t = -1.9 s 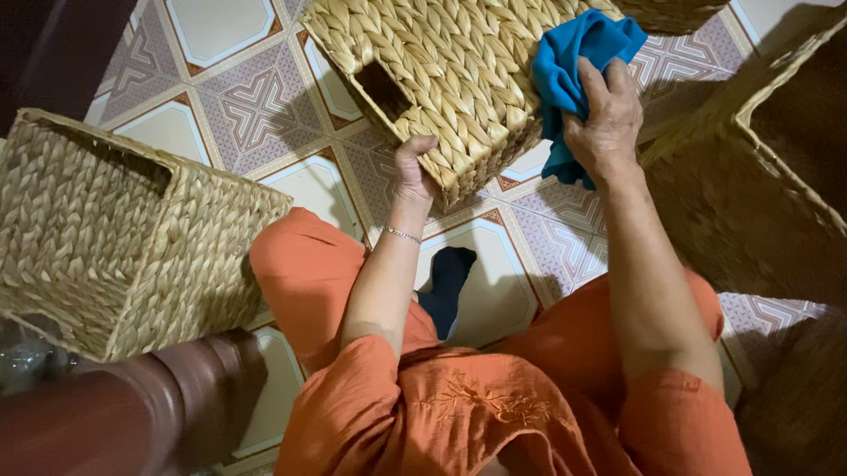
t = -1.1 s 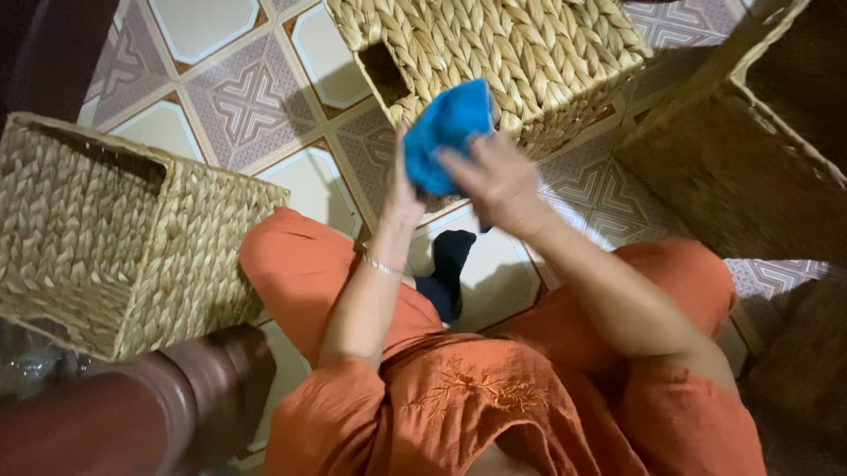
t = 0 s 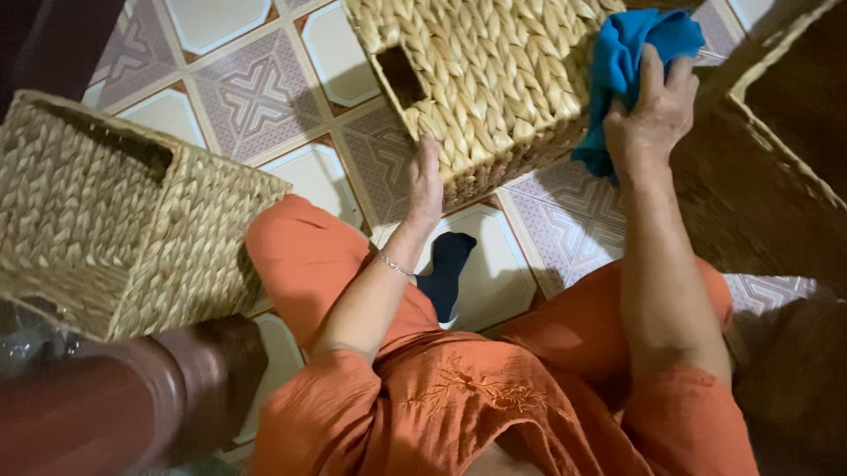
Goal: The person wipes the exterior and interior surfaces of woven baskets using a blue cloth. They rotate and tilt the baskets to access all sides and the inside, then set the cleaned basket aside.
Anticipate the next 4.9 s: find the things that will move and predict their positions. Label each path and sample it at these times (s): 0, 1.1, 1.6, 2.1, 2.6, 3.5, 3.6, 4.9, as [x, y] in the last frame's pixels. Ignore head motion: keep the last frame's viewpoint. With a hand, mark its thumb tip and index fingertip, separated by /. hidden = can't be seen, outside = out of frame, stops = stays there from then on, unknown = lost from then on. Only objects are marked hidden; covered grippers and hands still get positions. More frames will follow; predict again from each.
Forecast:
woven wicker basket: [476, 79] [504, 65] [468, 73] [475, 61] [469, 73] [456, 79] [458, 80] [492, 80]
blue cloth: [633, 66] [497, 96] [616, 61] [437, 125] [538, 38] [591, 63] [590, 69] [554, 87]
left hand: [423, 141]/[435, 132] [442, 141]/[452, 150] [364, 53]/[360, 40] [337, 26]/[341, 13] [336, 22]/[339, 8] [376, 87]/[372, 87] [383, 100]/[381, 99] [417, 84]/[399, 92]
right hand: [620, 98]/[630, 55] [510, 139]/[500, 114] [606, 73]/[639, 28] [458, 155]/[433, 143] [529, 80]/[525, 37] [585, 88]/[619, 44] [592, 78]/[625, 37] [573, 121]/[557, 87]

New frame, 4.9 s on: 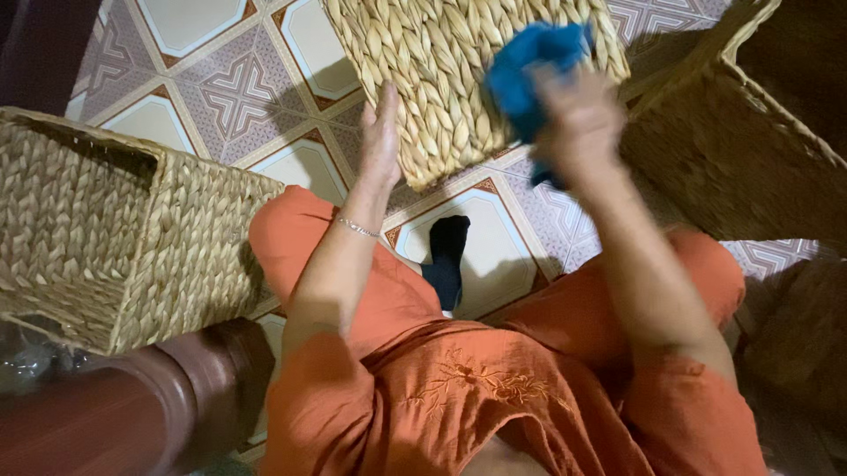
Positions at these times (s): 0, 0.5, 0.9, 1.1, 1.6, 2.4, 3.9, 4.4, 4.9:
woven wicker basket: [470, 73] [465, 69] [449, 74] [450, 70] [461, 78] [478, 100] [516, 149] [510, 125] [495, 99]
blue cloth: [532, 77] [464, 112] [568, 50] [573, 46] [518, 80] [627, 91] hidden hidden [594, 19]
left hand: [392, 84]/[377, 92] [374, 76]/[383, 77] [367, 75]/[369, 74] [366, 74]/[370, 71] [383, 99]/[386, 93] [390, 59]/[372, 52] [366, 102]/[415, 87] [375, 112]/[430, 92] [374, 105]/[434, 82]
right hand: [554, 110]/[535, 78] [469, 154]/[448, 131] [571, 78]/[571, 36] [563, 84]/[568, 37] [530, 113]/[517, 80] [639, 97]/[662, 53] unknown

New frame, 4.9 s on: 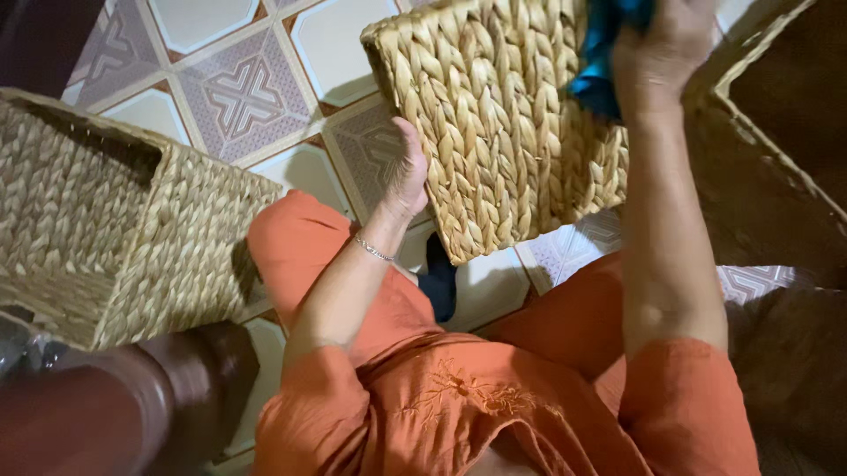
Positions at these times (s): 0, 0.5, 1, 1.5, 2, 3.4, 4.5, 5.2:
woven wicker basket: [510, 119] [507, 82] [476, 96] [464, 91] [482, 73] [459, 89] [471, 81] [454, 92]
blue cloth: [606, 50] [466, 165] [610, 88] [578, 85] [477, 119] [492, 54] [416, 112] [418, 178]
left hand: [395, 118]/[450, 99] [377, 69]/[408, 58] [368, 48]/[393, 35] [401, 99]/[402, 93] [433, 106]/[444, 109] [345, 43]/[341, 17] [341, 42]/[372, 51] [360, 35]/[347, 16]
right hand: [655, 23]/outside [475, 195]/[458, 179] [606, 123]/[618, 79] [580, 83]/[601, 48] [482, 149]/[475, 119] [484, 84]/[492, 46] [439, 135]/[428, 116] [442, 199]/[412, 192]

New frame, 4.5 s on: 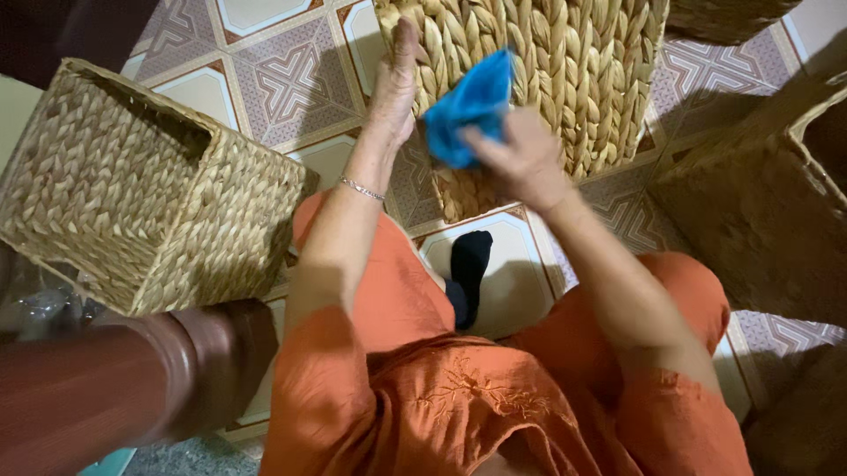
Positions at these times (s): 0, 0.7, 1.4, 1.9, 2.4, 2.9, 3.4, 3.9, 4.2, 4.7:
woven wicker basket: [529, 86] [509, 94] [489, 101] [493, 76] [492, 85] [464, 66] [458, 59] [467, 68] [507, 72] [497, 97]
blue cloth: [470, 112] [459, 179] [645, 98] [470, 155] [663, 93] [506, 109] [486, 133] [635, 85] [510, 143] [649, 122]
left hand: [403, 32]/[429, 42] [423, 25]/[408, 2] [438, 102]/[405, 100] [414, 85]/[430, 93] [422, 85]/[434, 99] [416, 80]/[425, 86] [415, 77]/[424, 80] [433, 89]/[446, 92] [449, 88]/[453, 103] [428, 129]/[426, 141]
right hand: [490, 139]/[482, 119] [481, 204]/[452, 194] [641, 106]/[681, 75] [482, 184]/[472, 162] [643, 122]/[672, 79] [509, 133]/[514, 108] [505, 168]/[491, 141] [622, 106]/[652, 61] [523, 177]/[514, 149] [659, 107]/[690, 76]

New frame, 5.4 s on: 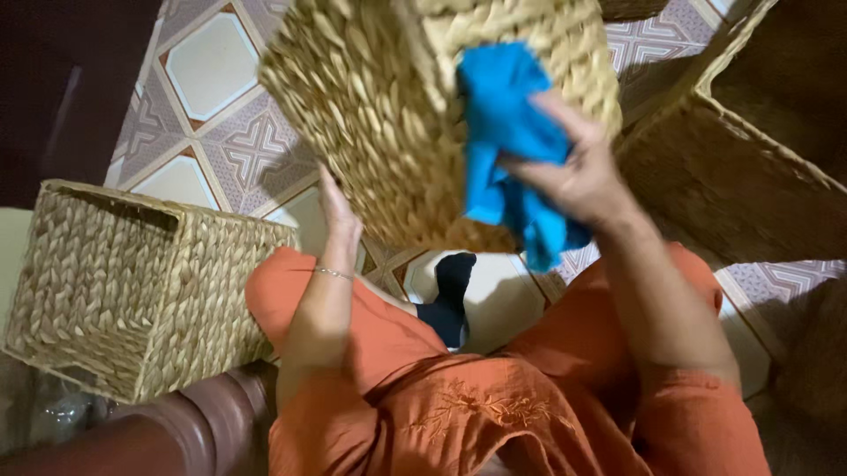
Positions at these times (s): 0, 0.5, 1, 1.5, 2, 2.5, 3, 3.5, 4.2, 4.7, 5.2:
woven wicker basket: [430, 112] [448, 113] [465, 91] [436, 92] [453, 97] [466, 77] [539, 99] [527, 107] [506, 108] [515, 106] [517, 124]
blue cloth: [513, 139] [570, 110] [434, 102] [582, 62] [455, 6] [585, 23] [411, 58] [627, 40] [616, 35] [446, 143] [602, 132]
left hand: [321, 167]/[324, 165] [350, 166]/[364, 165] [353, 174]/[360, 172] [348, 166]/[355, 164] [344, 174]/[347, 171] [340, 85]/[341, 67] [437, 173]/[408, 130] [439, 188]/[406, 134] [430, 187]/[399, 128] [400, 119]/[387, 92] [428, 109]/[412, 72]
right hand: [503, 161]/[505, 105] [572, 118]/[586, 70] [460, 134]/[447, 85] [564, 53]/[586, 16] outside [579, 31]/outside [434, 79]/[426, 31] [634, 17]/outside [621, 18]/outside [459, 185]/[432, 152] [587, 165]/[595, 112]

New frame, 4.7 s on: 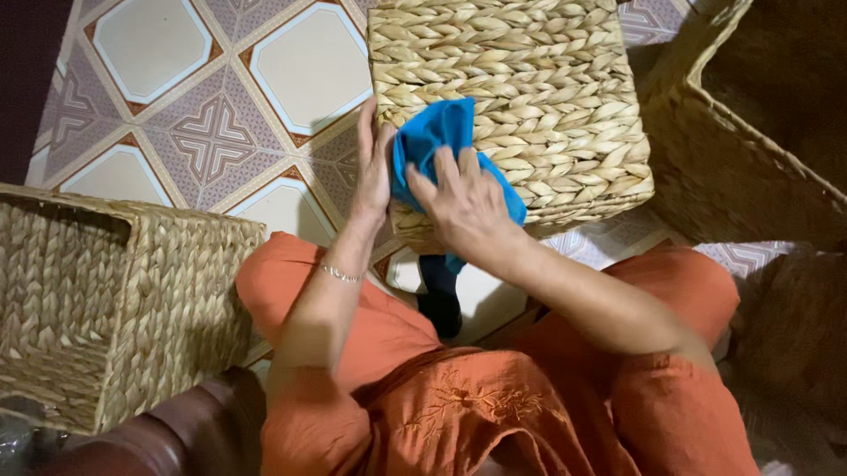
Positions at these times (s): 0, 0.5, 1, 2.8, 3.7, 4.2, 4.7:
woven wicker basket: [510, 112] [512, 131] [517, 123] [518, 123] [510, 122] [531, 125] [535, 120]
blue cloth: [443, 152] [599, 142] [550, 158] [620, 82] [646, 137] [534, 153] [662, 131]
left hand: [391, 124]/[375, 94] [421, 113]/[402, 73] [423, 113]/[396, 68] [406, 112]/[392, 82] [401, 106]/[394, 81] [407, 115]/[400, 91] [397, 164]/[413, 158]
right hand: [456, 195]/[429, 162] [582, 174]/[594, 123] [562, 184]/[558, 150] [648, 33]/[660, 17] [625, 163]/[650, 122] [535, 181]/[537, 144] [651, 161]/[667, 126]

